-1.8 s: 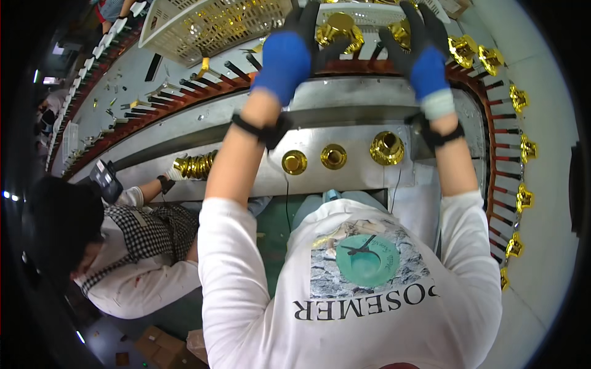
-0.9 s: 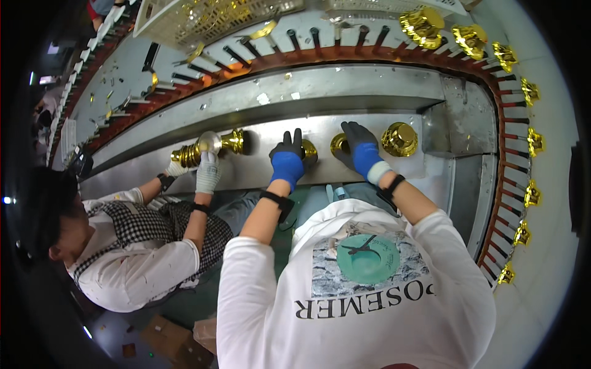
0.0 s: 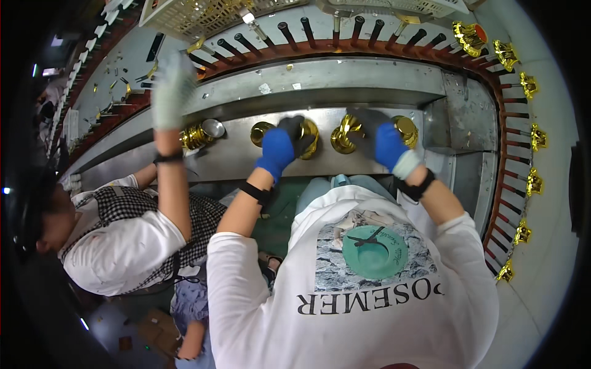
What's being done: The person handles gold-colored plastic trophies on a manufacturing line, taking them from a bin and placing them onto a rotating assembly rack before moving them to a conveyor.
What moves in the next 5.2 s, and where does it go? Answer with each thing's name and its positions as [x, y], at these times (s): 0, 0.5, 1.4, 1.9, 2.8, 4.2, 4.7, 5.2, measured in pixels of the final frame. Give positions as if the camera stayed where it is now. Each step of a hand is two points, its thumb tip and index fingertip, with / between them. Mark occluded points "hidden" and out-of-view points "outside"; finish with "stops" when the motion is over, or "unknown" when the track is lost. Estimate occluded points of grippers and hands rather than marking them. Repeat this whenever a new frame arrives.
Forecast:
gold plastic trophy base: [306, 137] [308, 148] hidden hidden hidden hidden hidden hidden
gold plastic trophy base: [469, 37] [469, 37] [301, 148] [304, 148] hidden hidden hidden hidden
gold plastic trophy base: [505, 54] [505, 54] [343, 141] [338, 140] hidden hidden hidden hidden
gold plastic trophy base: [528, 85] [528, 85] [528, 85] [528, 85] [304, 144] hidden hidden hidden
gold plastic trophy base: [538, 137] [538, 137] [538, 137] [538, 137] [347, 139] hidden hidden hidden
gold plastic trophy base: hidden hidden [526, 92] [526, 92] [526, 92] [259, 147] [271, 156] hidden
gold plastic trophy base: hidden hidden [533, 148] [533, 148] [533, 148] [285, 142] [303, 147] [303, 147]
gold plastic trophy base: hidden hidden hidden hidden [429, 24] [429, 24] [429, 24] [343, 65]
gold plastic trophy base: hidden hidden hidden hidden [478, 44] [478, 44] [478, 44] [416, 69]
left hand: [312, 135]/[304, 115] [333, 115]/[322, 81] [302, 151]/[292, 135] [341, 105]/[333, 73] [299, 146]/[287, 128] [259, 143]/[246, 127] [412, 62]/[403, 12] [354, 70]/[344, 39]
right hand: [352, 132]/[350, 109] [375, 103]/[386, 77] [347, 143]/[345, 124] [377, 106]/[386, 77] [341, 143]/[336, 122] [286, 143]/[281, 120] [471, 28]/[493, 21] [404, 74]/[417, 45]

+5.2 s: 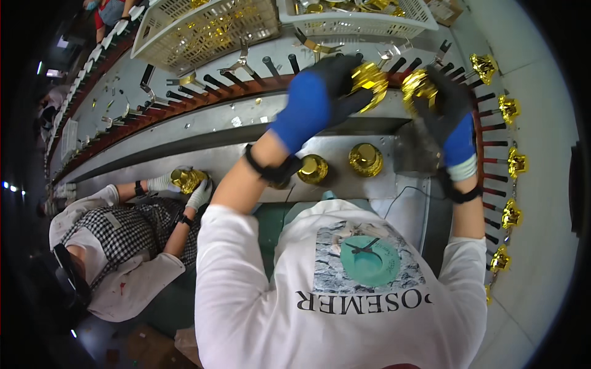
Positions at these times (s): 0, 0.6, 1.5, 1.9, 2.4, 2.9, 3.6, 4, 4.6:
gold plastic trophy base: [368, 85] [267, 170] hidden hidden hidden hidden hidden hidden hidden
gold plastic trophy base: [419, 90] [306, 166] [306, 166] hidden hidden hidden hidden hidden hidden
gold plastic trophy base: [483, 66] [483, 66] [322, 65] [174, 172] [129, 198] hidden hidden hidden hidden
gold plastic trophy base: [509, 108] [509, 108] [407, 83] [199, 178] [147, 198] hidden hidden hidden hidden
stack of gold trophy bases: hidden hidden hidden hidden [290, 178] [290, 178] [295, 172] [256, 165] [242, 155]
stack of gold trophy bases: [366, 160] [366, 160] [366, 160] [366, 160] [142, 200] [281, 173] [295, 166] [235, 158] [230, 143]
left hand: [369, 91]/[360, 62] [273, 158]/[255, 133] [323, 80]/[314, 48] [172, 168]/[168, 155] [142, 217]/[144, 208] [219, 184]/[241, 191] [254, 163]/[276, 163] [212, 161]/[232, 155] [225, 155]/[237, 151]
right hand: [411, 95]/[422, 68] [320, 153]/[320, 125] [406, 89]/[415, 66] [188, 182]/[184, 162] [154, 206]/[151, 194] [293, 191]/[306, 152] [305, 184]/[305, 145] [242, 165]/[239, 143] [260, 136]/[261, 122]

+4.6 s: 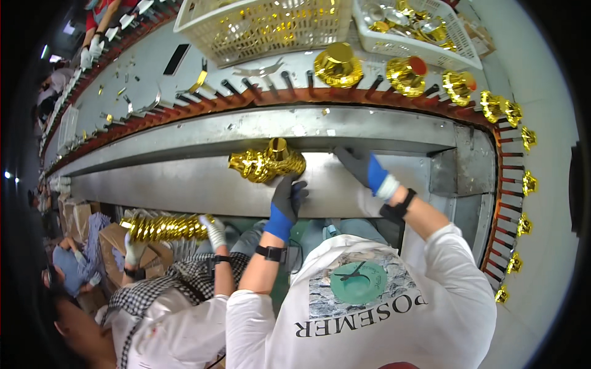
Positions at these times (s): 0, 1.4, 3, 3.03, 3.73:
gold plastic trophy base: [458, 86] [382, 64] hidden hidden hidden
gold plastic trophy base: [492, 105] [442, 88] hidden hidden hidden
gold plastic trophy base: [513, 113] [513, 113] [389, 174] [382, 178] [393, 187]
gold plastic trophy base: [528, 138] [528, 138] [429, 179] [421, 180] [424, 188]
gold plastic trophy base: hidden [471, 92] [471, 92] [471, 92] [430, 88]
gold plastic trophy base: hidden [507, 111] [507, 111] [507, 111] [456, 96]
left hand: [286, 170]/[295, 166] [409, 68]/[387, 27] [375, 169]/[367, 152] [369, 170]/[361, 155] [444, 87]/[436, 61]
right hand: [338, 155]/[336, 138] [440, 91]/[448, 66] [413, 173]/[413, 155] [407, 174]/[407, 156] [458, 89]/[464, 74]

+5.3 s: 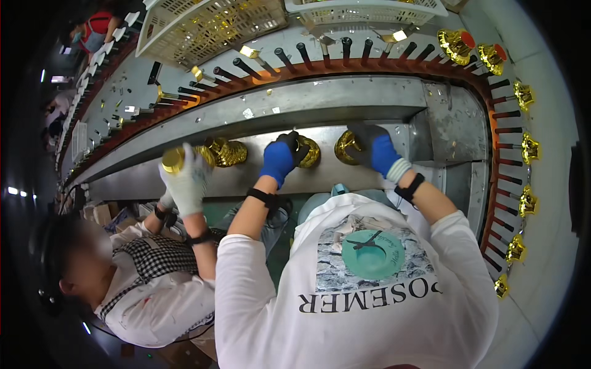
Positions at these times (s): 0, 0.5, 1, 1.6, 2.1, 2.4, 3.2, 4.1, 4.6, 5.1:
gold plastic trophy base: [456, 45] [456, 45] [373, 68] [316, 150] [311, 155] hidden hidden hidden hidden hidden
gold plastic trophy base: [492, 58] [492, 58] [413, 66] [353, 149] [353, 149] hidden hidden hidden hidden hidden
gold plastic trophy base: [523, 95] [523, 95] [523, 95] [523, 95] [415, 43] [304, 140] hidden hidden hidden hidden
gold plastic trophy base: [529, 148] [529, 148] [529, 148] [529, 148] [453, 52] [359, 138] [370, 148] hidden hidden hidden
gold plastic trophy base: hidden hidden [520, 78] [520, 78] [520, 78] [520, 78] [472, 49] [281, 153] hidden hidden
gold plastic trophy base: hidden hidden [538, 124] [538, 124] [538, 124] [538, 124] [500, 60] [327, 148] hidden hidden
stack of gold trophy bases: hidden hidden hidden hidden hidden hidden hidden hidden [281, 159] [238, 161]
stack of gold trophy bases: hidden hidden hidden hidden hidden hidden hidden hidden [314, 151] [240, 151]
left hand: [311, 144]/[302, 129] [385, 89]/[375, 49] [379, 81]/[363, 57] [329, 136]/[314, 103] [427, 49]/[416, 26] [307, 140]/[300, 123] [464, 60]/[460, 32] [293, 155]/[272, 132] [237, 150]/[263, 151] [192, 158]/[215, 153]
right hand: [349, 143]/[351, 122] [448, 42]/[466, 27] [412, 68]/[420, 48] [385, 121]/[391, 95] [448, 40]/[455, 28] [365, 136]/[363, 111] [476, 37]/[489, 30] [331, 155]/[338, 120] [302, 167]/[307, 133] [220, 162]/[219, 150]

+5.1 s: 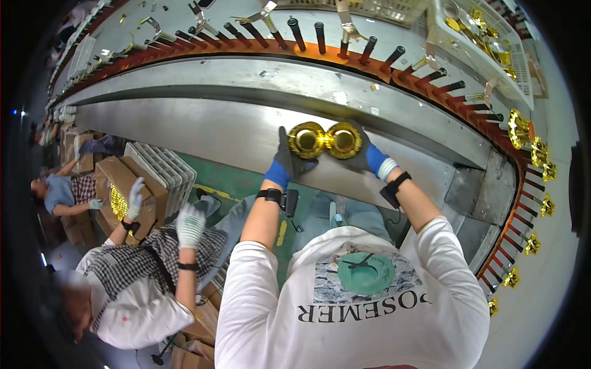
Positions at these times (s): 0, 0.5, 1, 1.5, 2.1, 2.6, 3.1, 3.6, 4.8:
stack of gold trophy bases: [307, 140] [240, 113] [240, 113] [240, 113] hidden hidden hidden hidden hidden
stack of gold trophy bases: [343, 140] [275, 112] [275, 112] [275, 112] [275, 112] hidden hidden hidden hidden
gold plastic trophy base: [520, 129] [520, 129] [520, 129] [557, 187] [428, 170] [459, 208] hidden hidden hidden
gold plastic trophy base: [538, 152] [538, 152] [538, 152] [555, 184] [459, 184] [483, 217] hidden hidden hidden
gold plastic trophy base: hidden hidden [555, 173] [555, 173] [555, 173] [534, 138] [416, 169] [465, 205] hidden
gold plastic trophy base: hidden hidden [564, 191] [564, 191] [564, 191] [542, 151] [467, 193] [485, 208] hidden
left hand: [278, 125]/[309, 129] [212, 127]/[237, 124] [454, 163]/[446, 135] [528, 158]/[533, 135] [422, 170]/[413, 145] [542, 142]/[538, 107] [415, 161]/[405, 151] [487, 177]/[496, 151] [495, 187]/[502, 162]
right hand: [333, 152]/[332, 134] [281, 133]/[292, 102] [496, 173]/[508, 161] [538, 166]/[547, 152] [453, 183]/[461, 163] [548, 147]/[550, 135] [463, 190]/[466, 177] [523, 178]/[537, 170] [528, 184]/[540, 177]

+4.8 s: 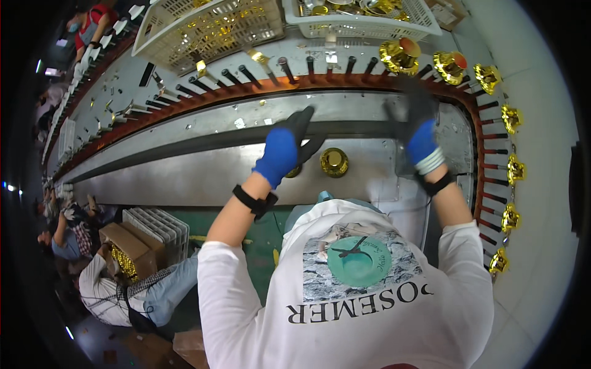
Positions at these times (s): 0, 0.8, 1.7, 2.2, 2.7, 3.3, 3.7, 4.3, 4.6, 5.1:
gold plastic trophy base: [400, 55] [295, 145] [273, 165] [273, 165] [273, 165] hidden hidden hidden hidden hidden
gold plastic trophy base: [451, 66] [357, 144] [312, 169] [289, 182] [289, 182] hidden hidden hidden hidden hidden
gold plastic trophy base: [487, 77] [487, 77] hidden hidden [233, 81] [257, 171] [242, 177] hidden hidden hidden
gold plastic trophy base: [511, 118] [511, 118] [418, 74] [349, 59] [280, 78] [292, 172] [291, 174] hidden hidden hidden
gold plastic trophy base: hidden hidden hidden hidden [251, 72] [251, 72] [251, 72] [250, 166] [255, 169] [256, 177]
gold plastic trophy base: hidden hidden hidden hidden [311, 69] [311, 69] [311, 69] [298, 165] [305, 167] [305, 167]
gold plastic trophy base: hidden hidden hidden hidden [434, 69] [434, 69] [434, 69] [434, 69] [434, 69] [313, 59]
gold plastic trophy base: hidden hidden hidden hidden [470, 96] [470, 96] [470, 96] [470, 96] [470, 96] [360, 70]
left hand: [325, 135]/[314, 103] [302, 136]/[292, 128] [318, 98]/[309, 66] [292, 57]/[278, 37] [248, 65]/[232, 45] [261, 167]/[250, 145] [308, 68]/[296, 31] [257, 157]/[251, 138] [268, 158]/[257, 132] [336, 53]/[326, 32]
right hand: [390, 101]/[402, 78] [355, 148]/[356, 124] [373, 59]/[376, 39] [351, 48]/[353, 23] [295, 64]/[296, 36] [297, 169]/[295, 147] [367, 42]/[378, 19] [302, 163]/[298, 138] [318, 157]/[321, 128] [378, 55]/[387, 31]

